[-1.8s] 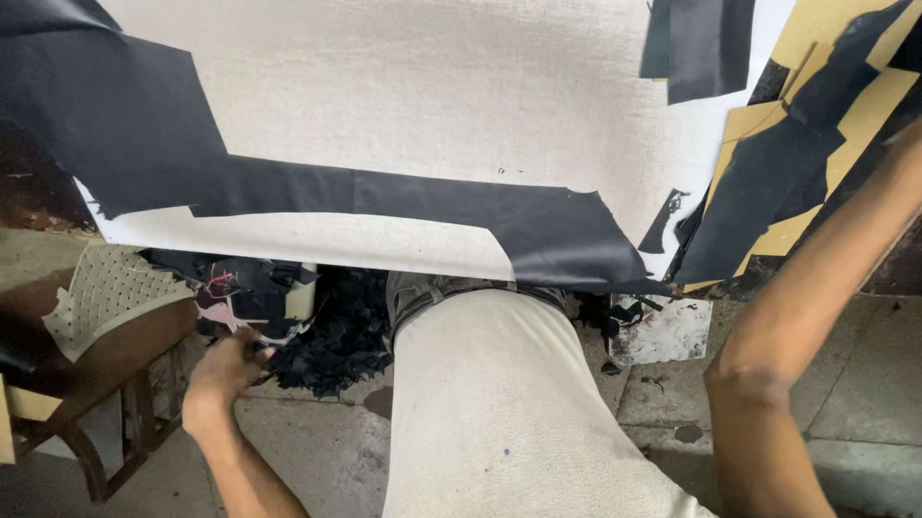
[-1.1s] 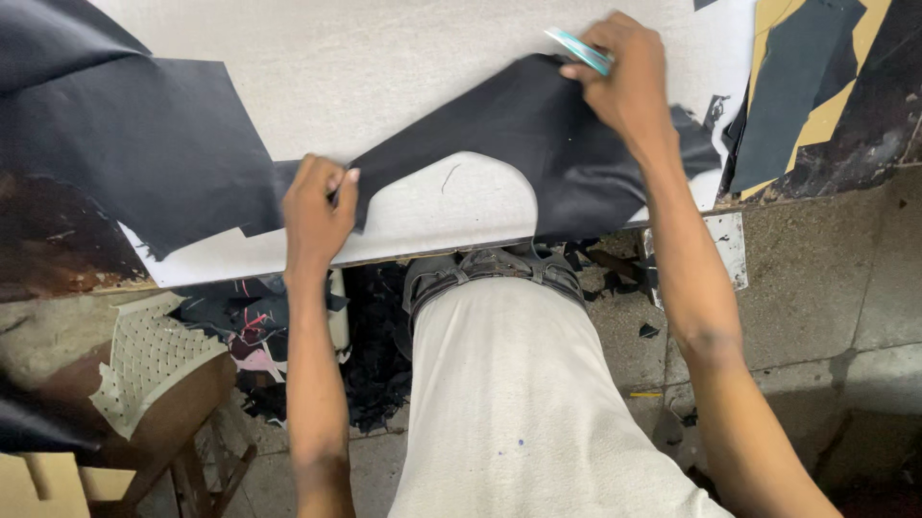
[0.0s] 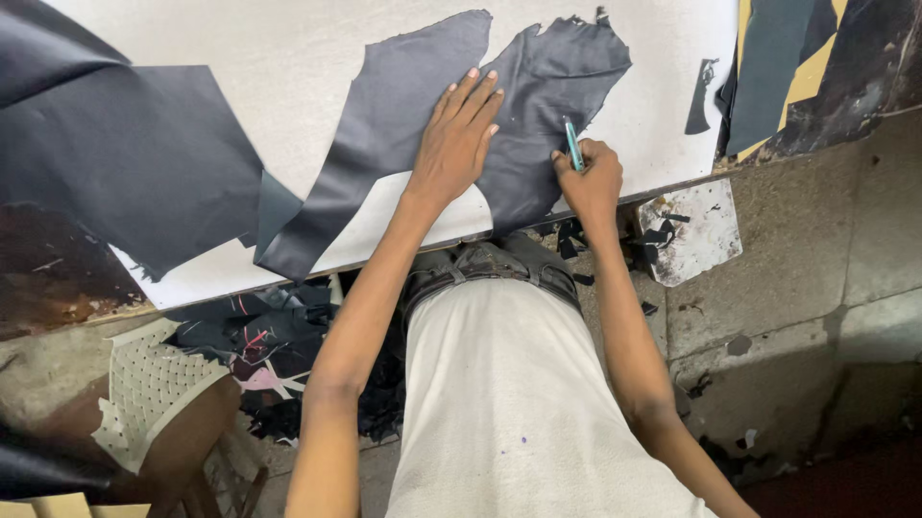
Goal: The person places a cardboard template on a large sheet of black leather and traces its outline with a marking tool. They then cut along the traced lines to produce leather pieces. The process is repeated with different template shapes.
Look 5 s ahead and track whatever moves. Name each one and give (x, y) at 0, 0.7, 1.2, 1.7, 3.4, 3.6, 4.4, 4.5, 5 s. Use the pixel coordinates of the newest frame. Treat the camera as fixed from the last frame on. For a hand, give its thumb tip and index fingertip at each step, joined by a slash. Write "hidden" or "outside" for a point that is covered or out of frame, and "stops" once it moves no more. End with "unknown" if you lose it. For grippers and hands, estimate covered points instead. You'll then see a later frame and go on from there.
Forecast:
black leather sheet: (497, 122) (469, 140) (483, 129) (482, 103) (462, 94) (455, 94) (466, 97) (458, 102) (469, 72)
teal cutting knife: (573, 145) (580, 178) (605, 90) (617, 67) hidden hidden hidden (660, 76) (584, 120)
rectangular cardboard template: hidden hidden hidden hidden hidden hidden (645, 23) (591, 53) (456, 120)
left hand: (493, 130)/(499, 97) (526, 134)/(542, 90) (391, 88)/(376, 90) (496, 107)/(458, 53) (458, 172)/(437, 143) (436, 158)/(431, 134) (362, 132)/(343, 94) (362, 134)/(323, 90) (348, 145)/(344, 109)
right hand: (557, 155)/(571, 170) (577, 169)/(581, 186) (581, 97)/(609, 82) (600, 50)/(610, 40) unknown

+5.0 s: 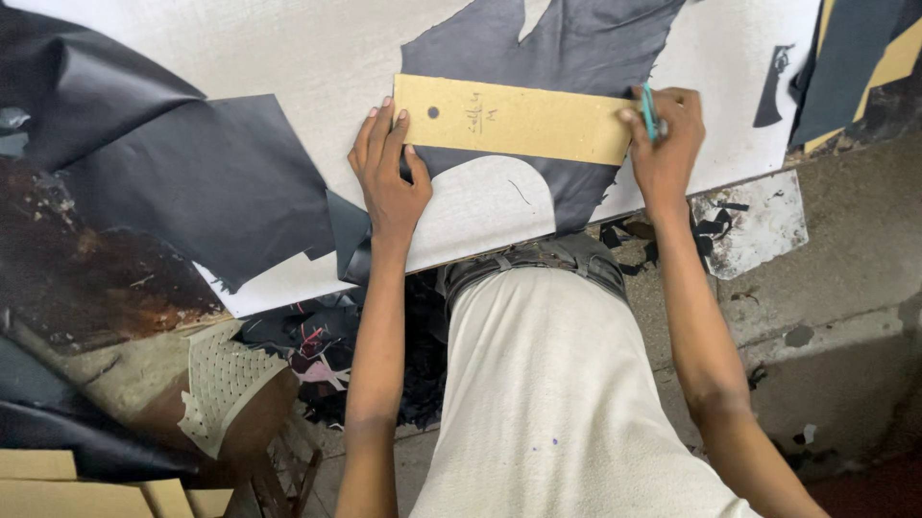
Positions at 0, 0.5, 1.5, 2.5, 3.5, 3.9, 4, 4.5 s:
black leather sheet: (526, 69) (530, 76) (512, 84) (523, 71) stops
teal cutting knife: (648, 111) (628, 169) (475, 160) (642, 168) (627, 166) (535, 107) (462, 97) (521, 118)
rectangular cardboard template: (514, 119) (506, 125) (532, 134) (508, 129) (510, 123) stops
left hand: (407, 151)/(404, 115) (401, 156)/(396, 123) (398, 89)/(397, 98) (407, 139)/(395, 103) (415, 143)/(394, 102) (516, 147)/(427, 106) (527, 152)/(441, 109) (539, 159)/(442, 117)
right hand: (627, 113)/(633, 99) (614, 169)/(621, 142) (451, 173)/(447, 126) (613, 161)/(625, 147) (608, 157)/(618, 136) (552, 121)/(546, 90) (491, 109)/(472, 79) (508, 111)/(485, 85)

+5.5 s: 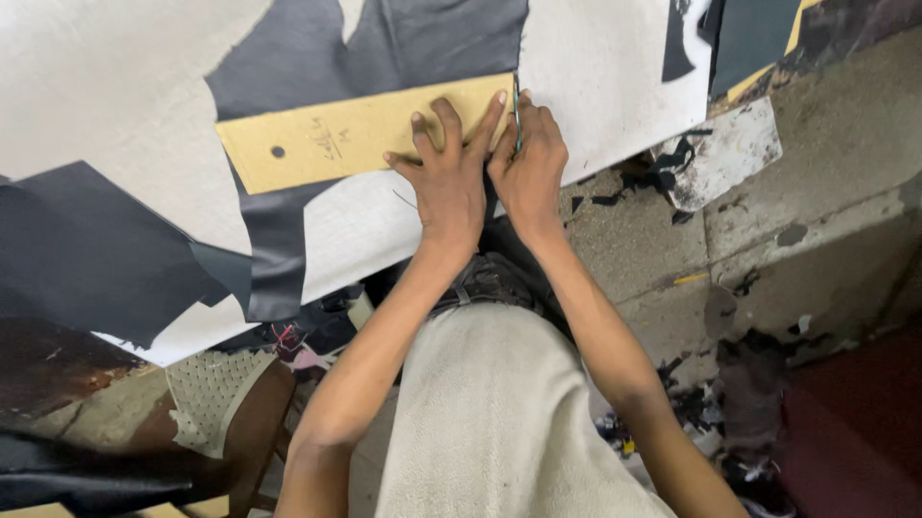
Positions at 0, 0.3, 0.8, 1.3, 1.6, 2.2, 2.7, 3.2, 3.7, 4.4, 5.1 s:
black leather sheet: (367, 69) (367, 69) (367, 69) (367, 69) (367, 69) (367, 69) (367, 69) (367, 69) (367, 69) (367, 69) (370, 12)
teal cutting knife: (517, 127) (524, 185) (579, 164) (251, 161) (234, 146) (289, 204) (381, 166) (482, 124) (591, 78) (538, 174) hidden
rectangular cardboard template: (367, 134) (364, 130) (370, 122) (388, 119) (400, 119) (400, 118) (395, 123) (387, 124) (368, 122) (393, 211) hidden
left hand: (464, 161)/(496, 93) (454, 160)/(492, 93) (418, 147)/(383, 102) (312, 100)/(290, 100) (326, 121)/(306, 121) (357, 131)/(335, 128) (355, 126)/(331, 123) (341, 100)/(317, 96) (352, 161)/(313, 101) (366, 208)/(378, 185) (260, 21)/(192, 1)
right hand: (516, 137)/(523, 106) (533, 195)/(524, 173) (612, 169)/(582, 156) (244, 164)/(231, 132) (223, 139)/(208, 108) (291, 209)/(281, 189) (324, 193)/(263, 177) (473, 175)/(437, 151) (591, 97)/(584, 81) (530, 185)/(515, 176) outside

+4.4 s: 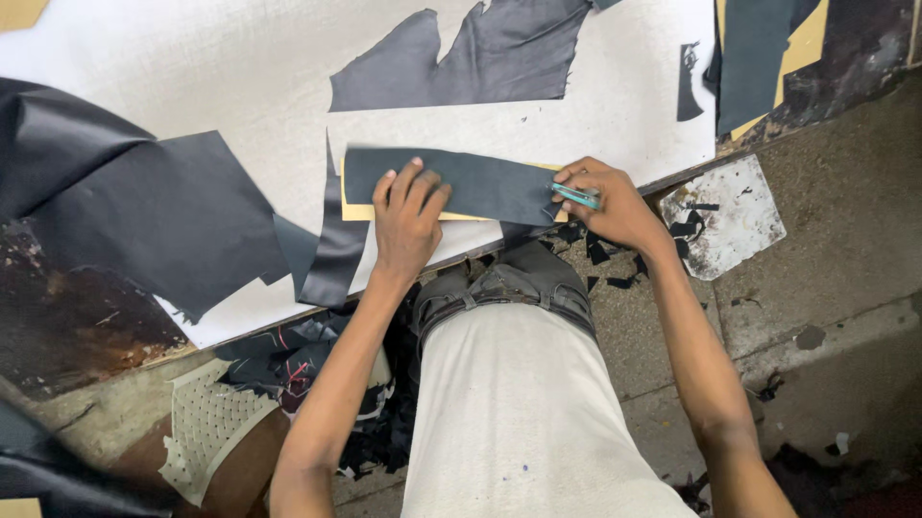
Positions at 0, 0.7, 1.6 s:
black leather sheet: (468, 72) (453, 66) (420, 88)
teal cutting knife: (576, 196) hidden (468, 167)
left hand: (429, 208)/(445, 185) (383, 54)/(343, 32) (373, 95)/(364, 113)
right hand: (569, 206)/(557, 196) outside (478, 158)/(478, 143)

